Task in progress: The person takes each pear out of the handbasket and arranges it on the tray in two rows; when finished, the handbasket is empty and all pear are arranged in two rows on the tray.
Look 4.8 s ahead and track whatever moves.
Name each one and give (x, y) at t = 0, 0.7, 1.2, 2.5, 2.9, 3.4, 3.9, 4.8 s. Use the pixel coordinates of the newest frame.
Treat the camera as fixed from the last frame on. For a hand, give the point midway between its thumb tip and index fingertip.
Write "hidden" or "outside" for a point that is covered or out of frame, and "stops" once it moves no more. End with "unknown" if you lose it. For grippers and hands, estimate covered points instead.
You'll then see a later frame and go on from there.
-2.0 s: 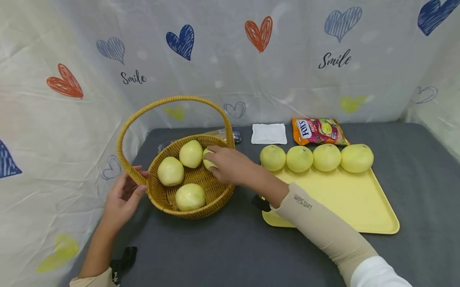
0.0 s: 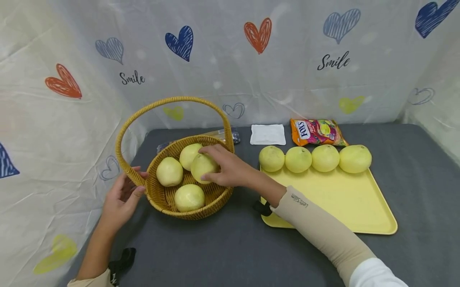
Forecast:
yellow-green pear: (204, 168) (209, 172) (218, 172) (269, 177) (274, 180) stops
right hand: (198, 164) (203, 170) (212, 170) (262, 177) (269, 181) (263, 181) (219, 168) (186, 162)

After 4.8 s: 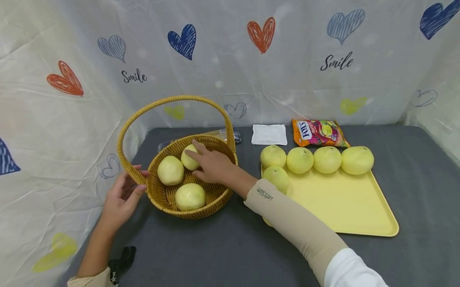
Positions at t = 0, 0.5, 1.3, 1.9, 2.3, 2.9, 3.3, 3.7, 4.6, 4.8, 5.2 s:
yellow-green pear: (192, 157) (197, 163) (200, 169) (199, 166) (198, 169) (210, 170) (221, 172) (247, 171) (301, 165) (303, 171) (304, 180)
right hand: (187, 161) (191, 161) (189, 162) (189, 164) (190, 165) (201, 168) (214, 170) (241, 170) (298, 165) (299, 169) (300, 180)

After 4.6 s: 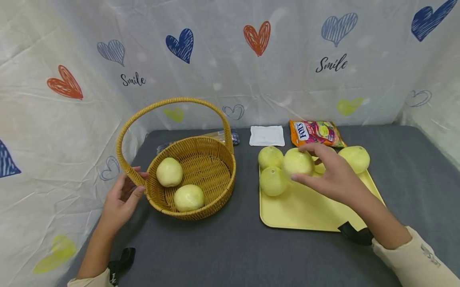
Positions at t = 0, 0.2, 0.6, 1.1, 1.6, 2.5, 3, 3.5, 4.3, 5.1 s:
yellow-green pear: (298, 164) (300, 170) (301, 180) stops
yellow-green pear: (189, 198) (189, 198) (189, 198) (189, 198) (189, 198) (188, 198) (189, 198) (181, 195) (190, 180) (193, 178)
right hand: (294, 165) (296, 168) (297, 180) (297, 184) (291, 185) (187, 196) (185, 185) (179, 196) (184, 177) (189, 173)

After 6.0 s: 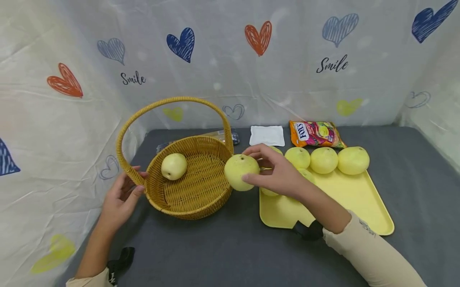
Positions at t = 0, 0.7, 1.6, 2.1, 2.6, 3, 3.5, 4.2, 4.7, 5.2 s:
yellow-green pear: (242, 172) (309, 162) (331, 165) (331, 175) (329, 183) stops
right hand: (242, 166) (311, 155) (329, 158) (328, 169) (326, 177) (327, 177) (324, 159) (220, 165) (170, 178) (177, 168)

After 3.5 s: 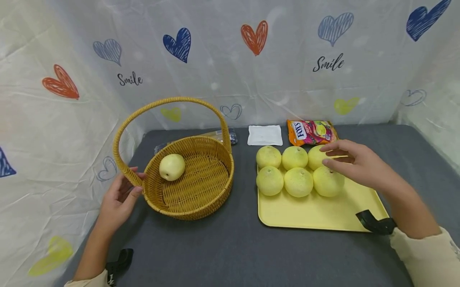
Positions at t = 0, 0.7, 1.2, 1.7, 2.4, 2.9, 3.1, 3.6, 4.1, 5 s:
yellow-green pear: (172, 167) (172, 167) (171, 167) (179, 164) (180, 168) (182, 171) (183, 171) (180, 177) (179, 177) (199, 176)
right hand: (322, 157) (218, 165) (168, 179) (175, 169) (174, 169) (176, 173) (179, 174) (176, 178) (174, 178) (196, 176)

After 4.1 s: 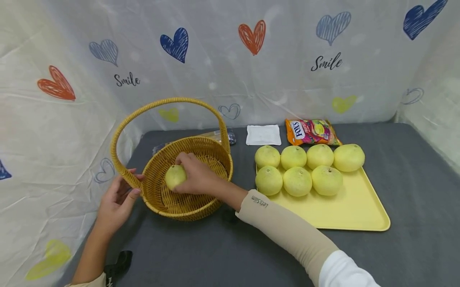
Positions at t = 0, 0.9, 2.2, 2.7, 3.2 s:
yellow-green pear: (178, 178) (198, 177) (284, 168) (324, 164) (356, 157)
right hand: (172, 179) (195, 176) (281, 168) (325, 165) (354, 155)

